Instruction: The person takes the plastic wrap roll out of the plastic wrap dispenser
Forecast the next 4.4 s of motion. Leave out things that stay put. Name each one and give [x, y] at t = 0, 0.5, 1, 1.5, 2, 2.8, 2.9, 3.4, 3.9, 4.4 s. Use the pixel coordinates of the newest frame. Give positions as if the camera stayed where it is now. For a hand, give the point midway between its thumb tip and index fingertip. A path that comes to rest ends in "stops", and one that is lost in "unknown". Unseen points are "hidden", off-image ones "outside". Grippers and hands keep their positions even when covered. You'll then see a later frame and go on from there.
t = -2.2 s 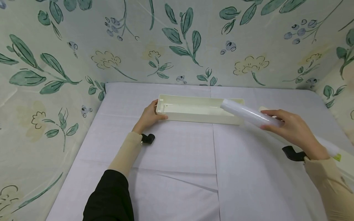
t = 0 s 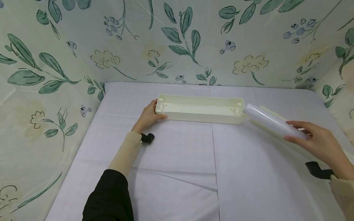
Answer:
plastic wrap roll: [277, 123] [282, 126] [287, 128] [285, 132] [282, 133] [279, 136] [279, 137] [277, 138] [276, 140] [274, 141]
right hand: [291, 130] [295, 133] [300, 134] [300, 139] [297, 141] [293, 144] [293, 145] [292, 147] [290, 149] [288, 150]

